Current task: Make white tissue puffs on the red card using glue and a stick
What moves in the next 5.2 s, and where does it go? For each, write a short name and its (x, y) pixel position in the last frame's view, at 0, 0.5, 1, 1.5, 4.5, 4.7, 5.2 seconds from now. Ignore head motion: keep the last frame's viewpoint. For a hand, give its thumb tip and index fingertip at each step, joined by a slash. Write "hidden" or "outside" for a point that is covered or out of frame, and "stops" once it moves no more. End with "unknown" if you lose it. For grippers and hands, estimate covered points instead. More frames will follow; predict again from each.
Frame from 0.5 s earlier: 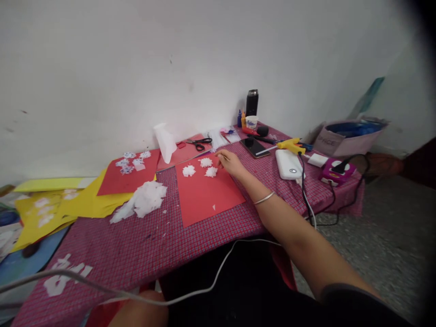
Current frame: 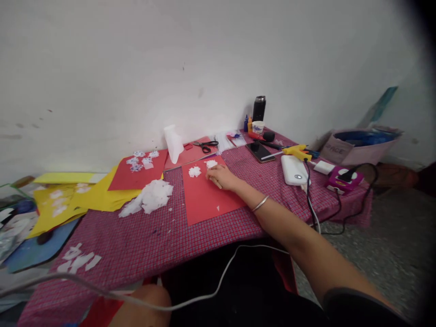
right hand: (211, 179)/(208, 181) (220, 164)/(219, 163) (217, 167)/(218, 164) (215, 170)/(216, 166) unknown

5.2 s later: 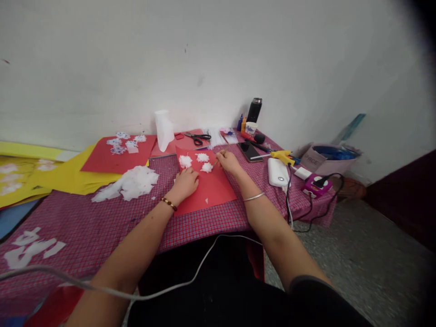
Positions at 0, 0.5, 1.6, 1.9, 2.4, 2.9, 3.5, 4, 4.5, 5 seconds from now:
thin stick: (216, 160) (206, 165) (210, 165) (208, 163) (209, 164) (209, 164) (207, 165) (209, 163) stops
right hand: (215, 154)/(215, 158) (206, 159)/(205, 164) (210, 159)/(209, 164) (210, 157)/(208, 163) (206, 161)/(207, 162) (206, 161)/(208, 160) (207, 161)/(206, 165) (211, 158)/(208, 162) stops

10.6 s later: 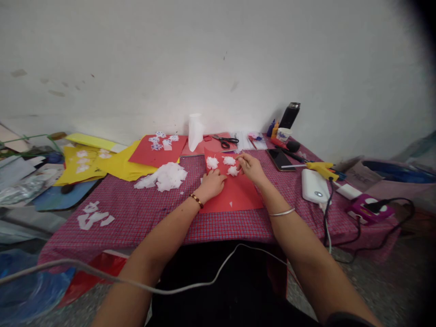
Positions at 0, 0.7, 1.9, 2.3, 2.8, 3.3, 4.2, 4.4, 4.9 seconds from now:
thin stick: (242, 161) hidden (234, 168) (237, 169) (244, 163) (235, 167) stops

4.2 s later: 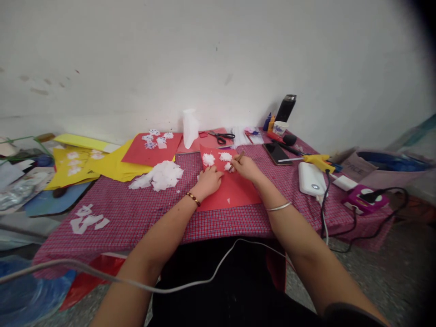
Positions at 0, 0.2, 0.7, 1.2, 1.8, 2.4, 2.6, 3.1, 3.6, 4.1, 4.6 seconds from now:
thin stick: (234, 164) (233, 164) (233, 162) (234, 162) (235, 159) (237, 159) (230, 166) (227, 171) (228, 166) (226, 166) (226, 163)
small white tissue square: hidden hidden hidden hidden hidden (201, 179) (200, 177) (197, 170) (194, 165) (223, 173) (224, 168)
left hand: (221, 178)/(223, 176) (221, 177)/(223, 176) (220, 178)/(223, 176) (221, 178)/(224, 177) (199, 157)/(199, 151) (212, 165)/(211, 164) (210, 170)/(209, 167) (203, 173)/(202, 169) (197, 162)/(195, 163) (222, 173)/(221, 171) (222, 173)/(222, 169)
right hand: (232, 162)/(232, 168) (233, 160)/(233, 166) (234, 157)/(233, 163) (235, 157)/(234, 162) (236, 154)/(235, 160) (232, 154)/(232, 161) (223, 165)/(227, 170) (220, 171)/(225, 176) (222, 166)/(224, 170) (219, 170)/(224, 172) (222, 165)/(228, 167)

